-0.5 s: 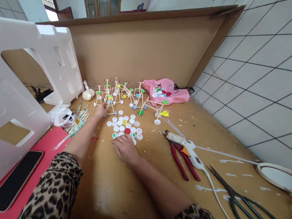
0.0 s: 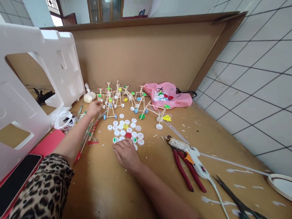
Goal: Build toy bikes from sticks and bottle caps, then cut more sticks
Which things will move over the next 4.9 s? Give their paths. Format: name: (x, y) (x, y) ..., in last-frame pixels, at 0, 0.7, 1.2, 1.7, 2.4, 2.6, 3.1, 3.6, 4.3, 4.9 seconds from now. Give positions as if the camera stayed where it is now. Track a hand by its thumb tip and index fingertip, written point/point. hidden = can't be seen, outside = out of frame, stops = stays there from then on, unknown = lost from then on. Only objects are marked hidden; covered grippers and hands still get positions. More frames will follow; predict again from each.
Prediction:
small clear bag of buns: (89, 96) (91, 94) (12, 164) (25, 153) (35, 144) (35, 144) (35, 144) (35, 144) (35, 144) hidden
left hand: (100, 107)/(103, 104) (85, 79)/(84, 76) (16, 97)/(3, 76) unknown

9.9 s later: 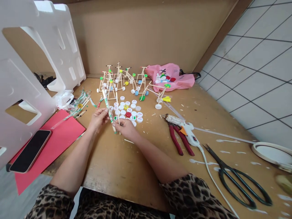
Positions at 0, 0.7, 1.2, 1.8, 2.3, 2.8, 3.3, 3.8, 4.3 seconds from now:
single bare wooden chopstick: (118, 109) (114, 122) (119, 120) (123, 116) (115, 121) (120, 122) (119, 124) (122, 123) (131, 126)
pair of disposable wooden chopsticks: (109, 109) (104, 118) (107, 117) (112, 109) (104, 116) (101, 116) (103, 117) (106, 119) (106, 120)
clear chopstick wrapper with green print: (109, 111) (105, 120) (109, 120) (115, 114) (108, 121) (106, 121) (109, 123) (115, 127) (120, 131)
left hand: (110, 109)/(109, 110) (99, 104)/(102, 108) (107, 109)/(107, 113) (121, 120)/(120, 121) (102, 108)/(102, 110) (93, 107)/(93, 108) (96, 107)/(97, 109) (95, 106)/(97, 109) (94, 105)/(95, 109)
right hand: (111, 124)/(114, 128) (114, 137)/(120, 142) (115, 132)/(118, 137) (117, 127)/(120, 132) (116, 133)/(120, 139) (119, 132)/(124, 136) (124, 137)/(127, 140) (131, 139)/(132, 143) (123, 135)/(125, 136)

